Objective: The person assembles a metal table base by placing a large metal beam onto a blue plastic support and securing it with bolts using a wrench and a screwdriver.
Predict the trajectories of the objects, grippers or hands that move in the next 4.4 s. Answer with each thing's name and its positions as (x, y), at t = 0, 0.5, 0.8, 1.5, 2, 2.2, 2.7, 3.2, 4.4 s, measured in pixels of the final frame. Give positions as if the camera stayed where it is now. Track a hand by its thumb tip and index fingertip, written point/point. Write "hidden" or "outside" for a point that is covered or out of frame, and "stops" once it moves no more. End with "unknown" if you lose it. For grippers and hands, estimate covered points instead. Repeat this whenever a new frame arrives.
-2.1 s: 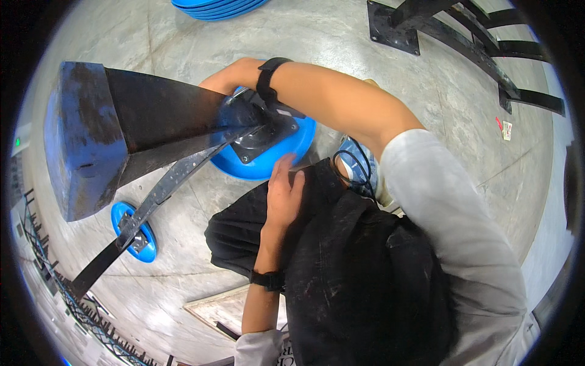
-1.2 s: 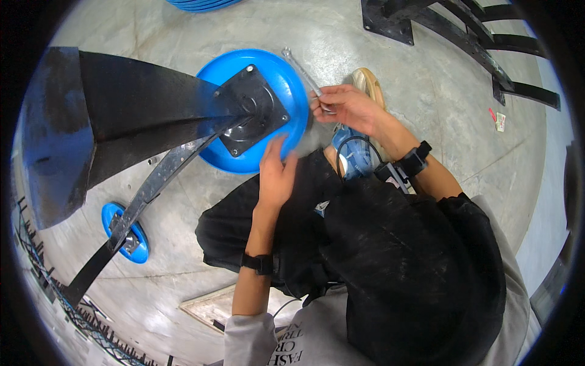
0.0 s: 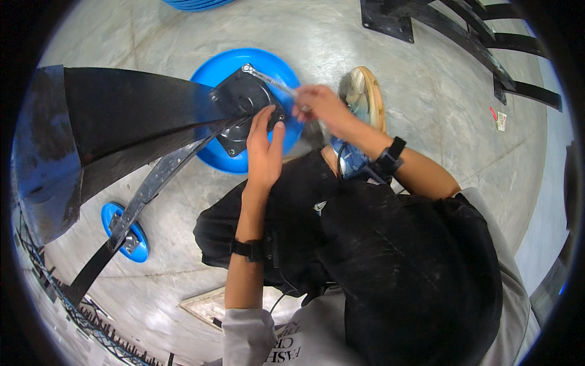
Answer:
silver combination wrench: (277, 85) (234, 44) (210, 80) (296, 30) (316, 92) (300, 111) (298, 124) (293, 127) hidden
left hand: (281, 125)/(274, 109) (278, 170)/(276, 156) (280, 174)/(278, 161) (287, 157)/(285, 144) (291, 130)/(291, 116) (284, 152)/(290, 139) (270, 164)/(277, 156) (265, 179)/(272, 170) (222, 211)/(220, 209)
right hand: (297, 97)/(292, 103) (205, 25)/(214, 25) (176, 92)/(175, 90) outside/(303, 10) (342, 47)/(332, 58) (319, 65)/(313, 77) (319, 74)/(315, 82) (310, 68)/(306, 79) (366, 56)/(361, 64)

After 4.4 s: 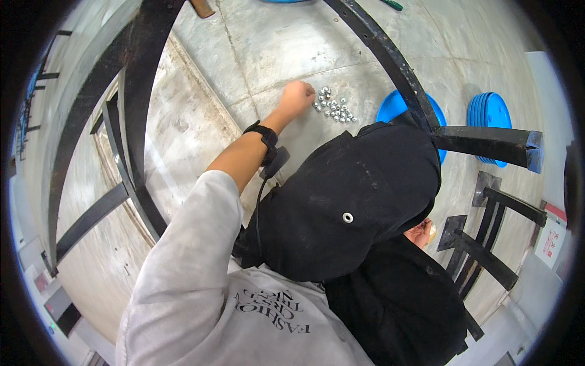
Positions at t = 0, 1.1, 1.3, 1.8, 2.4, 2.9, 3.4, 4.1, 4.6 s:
silver combination wrench: hidden (408, 218) (408, 218) (408, 223) (415, 236) (406, 232) stops
left hand: (312, 97)/(311, 94) (327, 93)/(331, 90) (328, 96)/(331, 93) (337, 99)/(341, 94) (326, 100)/(330, 88) (351, 120)/(354, 99) (334, 120)/(336, 104) (332, 121)/(337, 115) (334, 119)/(336, 115)
right hand: (431, 224)/(427, 221) (429, 229)/(425, 224) (429, 229)/(424, 225) (427, 232)/(423, 229) (428, 239)/(424, 236) stops

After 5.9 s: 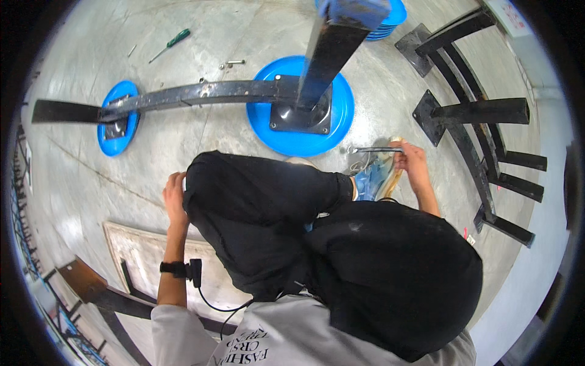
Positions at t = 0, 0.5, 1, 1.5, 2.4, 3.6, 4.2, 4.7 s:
silver combination wrench: (378, 149) (346, 110) (316, 79) (309, 85) (309, 84) (282, 69) (316, 84) (331, 88)
left hand: (191, 185)/(187, 174) (208, 132)/(205, 120) (233, 88)/(235, 80) (241, 75)/(239, 71) (240, 78)/(238, 78) (241, 77)/(239, 75) (267, 115)/(273, 113) (293, 80)/(297, 74)
right hand: (406, 143)/(393, 148) (378, 96)/(371, 97) (355, 79)/(351, 84) (352, 73)/(349, 75) (334, 77)/(333, 72) (297, 61)/(306, 59) (338, 87)/(341, 97) (335, 97)/(340, 104)

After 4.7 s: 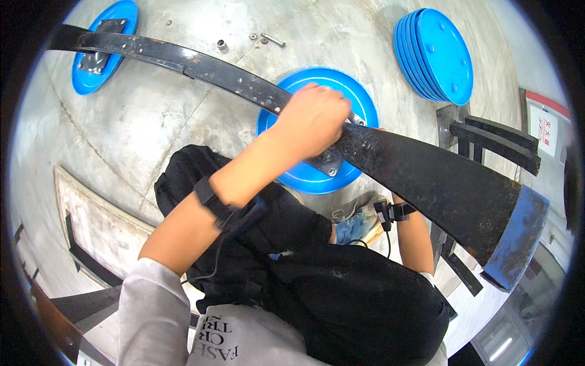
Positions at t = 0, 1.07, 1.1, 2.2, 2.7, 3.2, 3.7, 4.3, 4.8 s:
silver combination wrench: (356, 119) (363, 86) (363, 88) (350, 102) (338, 98) (337, 107) (337, 107) (334, 62) (350, 82)
left hand: (337, 114)/(345, 108) (292, 56)/(289, 55) (292, 57)/(289, 56) (194, 89)/(201, 83) (296, 52)/(300, 49) (308, 68)/(308, 68) (311, 64)/(304, 65) (306, 64)/(301, 65) (319, 70)/(305, 66)
right hand: (356, 132)/(355, 139) (399, 108)/(386, 102) (400, 113)/(387, 105) (386, 138)/(378, 132) (403, 128)/(388, 116) (409, 138)/(393, 126) (388, 122)/(373, 118) (342, 57)/(351, 49) (367, 100)/(364, 109)

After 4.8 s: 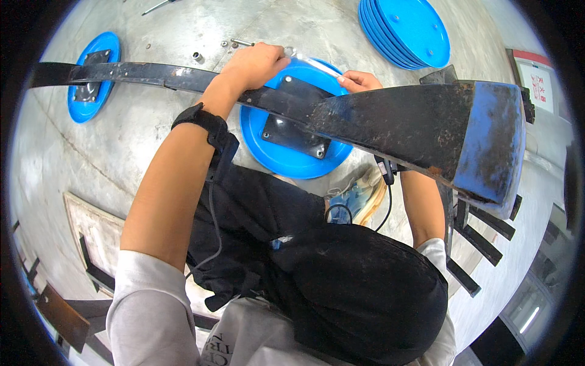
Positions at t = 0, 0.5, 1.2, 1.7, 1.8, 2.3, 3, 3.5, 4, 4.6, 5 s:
silver combination wrench: (320, 67) (309, 71) (310, 65) (310, 62) (299, 52) (314, 93) (306, 57) (314, 89) (313, 91) (294, 52) (313, 71)
left hand: (287, 60)/(275, 61) (282, 58)/(271, 58) (329, 95)/(315, 103) (246, 55)/(239, 58) (244, 51)/(233, 61) (245, 52)/(235, 60) (243, 53)/(232, 61) (244, 53)/(234, 60) (243, 53)/(233, 60) (239, 59)/(229, 69) (241, 55)/(232, 64)
right hand: (340, 80)/(339, 89) (318, 81)/(321, 90) (325, 97)/(326, 102) (317, 56)/(322, 52) (313, 50)/(318, 50) (321, 99)/(323, 108) (311, 55)/(318, 49) (319, 95)/(320, 100) (319, 100)/(321, 100) (307, 55)/(305, 57) (315, 75)/(318, 84)

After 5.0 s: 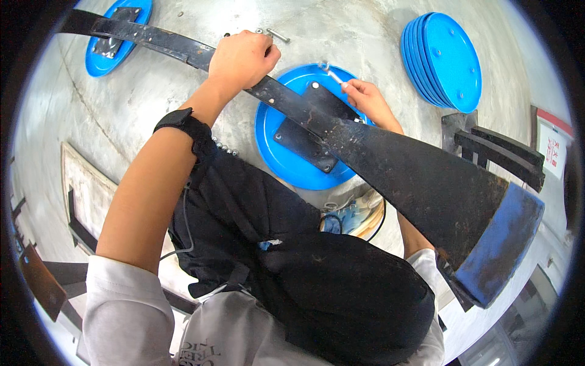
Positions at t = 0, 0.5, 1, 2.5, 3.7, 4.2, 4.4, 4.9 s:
silver combination wrench: (342, 82) (333, 100) (342, 82) (331, 65) (341, 73) (339, 94) (332, 102) (342, 82)
right hand: (343, 87)/(343, 96) (333, 103)/(340, 111) (339, 82)/(352, 85) (334, 67)/(339, 59) (343, 73)/(353, 73) (340, 98)/(342, 101) (333, 106)/(335, 111) (345, 83)/(357, 84)

